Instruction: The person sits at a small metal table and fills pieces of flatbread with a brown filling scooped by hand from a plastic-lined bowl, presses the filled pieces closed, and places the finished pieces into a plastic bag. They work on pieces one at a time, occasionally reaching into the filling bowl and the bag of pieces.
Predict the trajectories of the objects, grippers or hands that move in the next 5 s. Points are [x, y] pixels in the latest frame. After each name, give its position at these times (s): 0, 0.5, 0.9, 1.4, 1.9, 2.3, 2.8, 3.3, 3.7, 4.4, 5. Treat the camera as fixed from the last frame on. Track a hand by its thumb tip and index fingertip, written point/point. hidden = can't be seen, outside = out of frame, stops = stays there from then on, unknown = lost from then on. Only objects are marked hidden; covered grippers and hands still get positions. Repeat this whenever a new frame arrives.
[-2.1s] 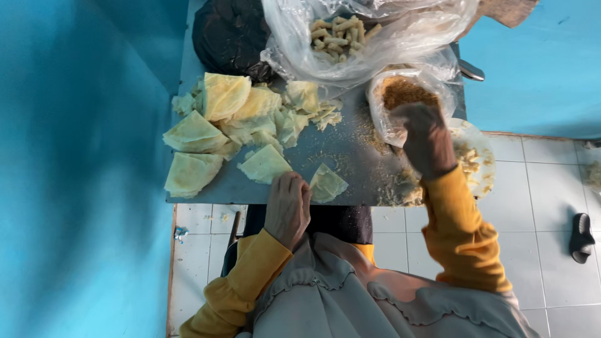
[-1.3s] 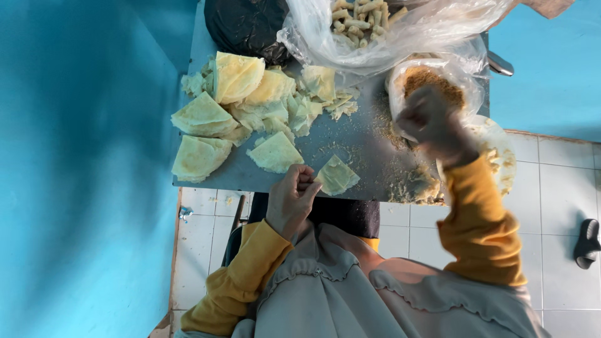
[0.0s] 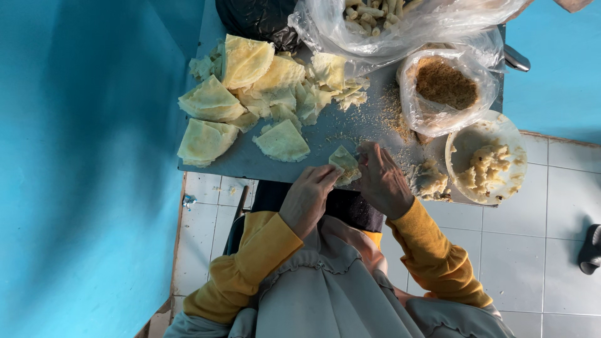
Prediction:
thin flatbread wrapper piece: [345, 165] [342, 164] [342, 157] [341, 158] [341, 158] [340, 157] [341, 157] [340, 144] hidden hidden hidden
left hand: [331, 186]/[340, 169] [328, 183]/[339, 172] [330, 176]/[335, 167] [334, 177]/[337, 166] [332, 177]/[337, 166] [330, 169]/[332, 164] [331, 187]/[334, 163] [341, 155]/[324, 116] [274, 149]/[274, 124] [278, 150]/[280, 142] [283, 157]/[283, 144]
right hand: [362, 166]/[361, 147] [364, 167]/[362, 148] [348, 170]/[345, 147] [350, 178]/[349, 153] [346, 178]/[353, 151] [350, 167]/[354, 130] [350, 178]/[349, 157] [357, 155]/[353, 117] [389, 81]/[407, 48] [300, 138]/[300, 100] [301, 139]/[304, 104]

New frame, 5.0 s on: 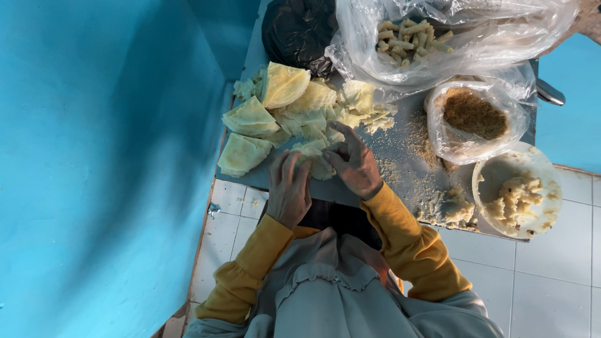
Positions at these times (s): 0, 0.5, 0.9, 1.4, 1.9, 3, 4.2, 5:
thin flatbread wrapper piece: [315, 152] [371, 153] [362, 183] stops
left hand: [308, 173]/[309, 160] [308, 176]/[303, 160] [345, 210]/[347, 195] [344, 210]/[349, 197] [341, 209]/[345, 198] [339, 197]/[335, 192] [346, 201]/[346, 196] [356, 208]/[357, 194]
right hand: [326, 157]/[332, 124] [389, 164]/[393, 160] [388, 189]/[377, 164] [380, 181]/[366, 160] [453, 159]/[428, 152] [372, 203]/[365, 195] [377, 196]/[377, 181] [373, 202]/[368, 191]

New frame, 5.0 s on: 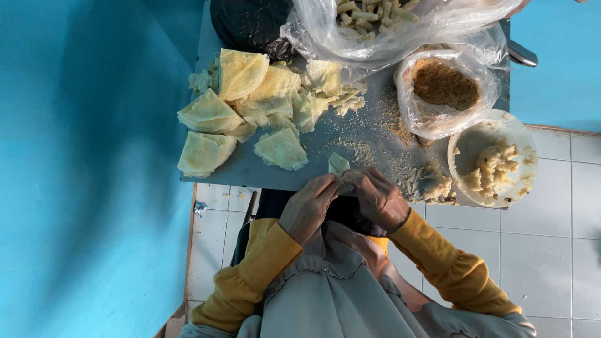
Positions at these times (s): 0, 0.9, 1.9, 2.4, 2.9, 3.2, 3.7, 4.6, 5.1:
thin flatbread wrapper piece: [339, 171] [338, 166] [336, 163] [337, 166] [332, 161] outside outside outside hidden
thin flatbread wrapper piece: hidden hidden hidden hidden hidden hidden [283, 137] [338, 173] [338, 173]
left hand: [337, 194]/[338, 180] [336, 183]/[339, 171] [331, 180]/[334, 168] [332, 192]/[332, 167] [281, 157]/[277, 131] [266, 153]/[265, 130] [275, 158]/[279, 151] [321, 195]/[326, 181] [315, 200]/[335, 182]
right hand: [355, 186]/[348, 176] [348, 184]/[349, 168] [351, 171]/[345, 144] [353, 190]/[346, 163] [342, 159]/[340, 127] [353, 110]/[346, 75] [295, 145]/[296, 115] [388, 177]/[379, 169] [432, 209]/[428, 179]

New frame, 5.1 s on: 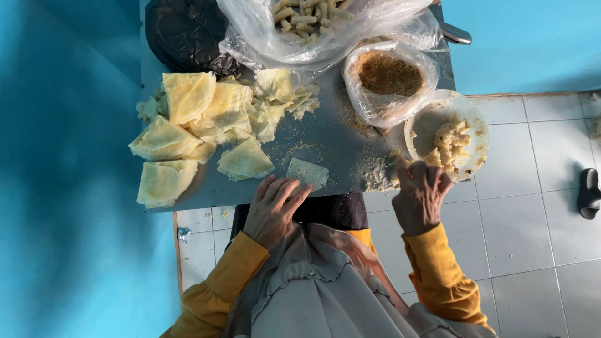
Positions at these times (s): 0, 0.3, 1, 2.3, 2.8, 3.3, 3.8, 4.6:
small torn flatbread scrap: hidden hidden hidden [305, 96] [297, 109] [304, 118] [292, 129] [308, 174]
left hand: [293, 205]/[309, 183] [297, 208]/[312, 186] [298, 206]/[311, 189] [307, 199]/[312, 187] [296, 110]/[289, 97] [298, 125]/[299, 121] [284, 126]/[288, 124] [302, 174]/[297, 172]
right hand: [406, 192]/[397, 165] [407, 177]/[380, 170] [341, 141]/[334, 138] [301, 87]/[296, 50] [308, 102]/[299, 64] [310, 116]/[313, 78] [330, 111]/[338, 77] [319, 173]/[310, 134]

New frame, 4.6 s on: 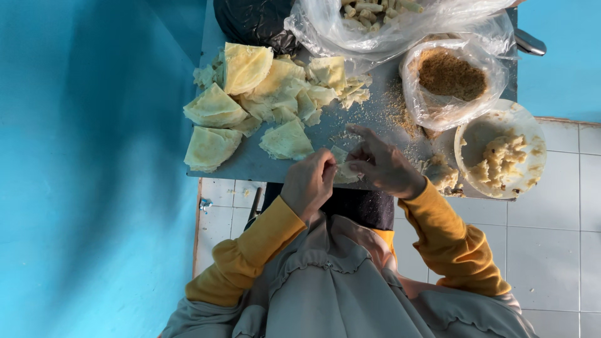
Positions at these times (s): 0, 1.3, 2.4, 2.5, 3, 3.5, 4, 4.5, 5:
left hand: [335, 166]/[330, 163] [322, 193]/[334, 177] [336, 184]/[340, 170] [335, 185]/[341, 170] [324, 180]/[316, 172] [329, 176]/[324, 174] [335, 189]/[339, 173] [334, 180]/[341, 169] [337, 177]/[338, 167]
right hand: [351, 168]/[349, 127] [379, 129]/[386, 116] [395, 123]/[410, 102] [382, 137]/[392, 117] [335, 175]/[336, 165] [362, 165]/[359, 148] [365, 168]/[359, 140] [351, 181]/[346, 154] [347, 176]/[342, 144]

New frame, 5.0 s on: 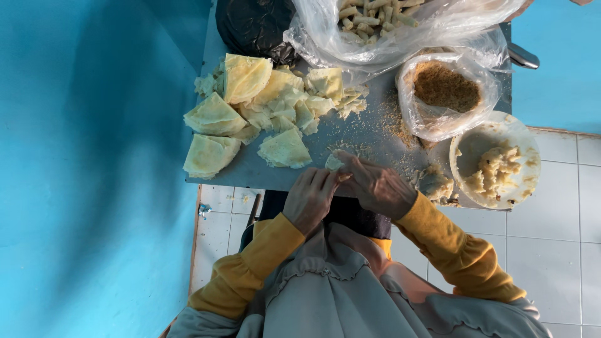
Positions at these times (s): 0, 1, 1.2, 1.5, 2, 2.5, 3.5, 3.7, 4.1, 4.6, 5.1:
thin flatbread wrapper piece: [335, 164] [335, 164] [333, 163] [335, 165] [335, 167] [332, 159] [329, 149] [333, 142] hidden hidden hidden
small stack of flatbread wedges: [285, 149] [285, 149] [285, 149] [285, 149] [285, 149] [285, 149] [285, 149] [285, 149] [285, 149] [290, 153] [308, 179]
left hand: [335, 185]/[336, 175] [330, 177]/[330, 170] [329, 181]/[332, 174] [333, 184]/[333, 177] [334, 195]/[331, 170] [336, 182]/[325, 149] [323, 166]/[317, 136] [318, 162]/[315, 135] [281, 159]/[273, 138] [277, 162]/[281, 141] [280, 159]/[275, 138]
right hand: [344, 184]/[340, 152] [342, 178]/[338, 138] [348, 177]/[340, 147] [348, 180]/[343, 145] [342, 195]/[342, 165] [347, 182]/[342, 149] [349, 171]/[342, 132] [336, 157]/[336, 120] [373, 95]/[366, 67] [305, 161]/[300, 120] [312, 179]/[318, 141]

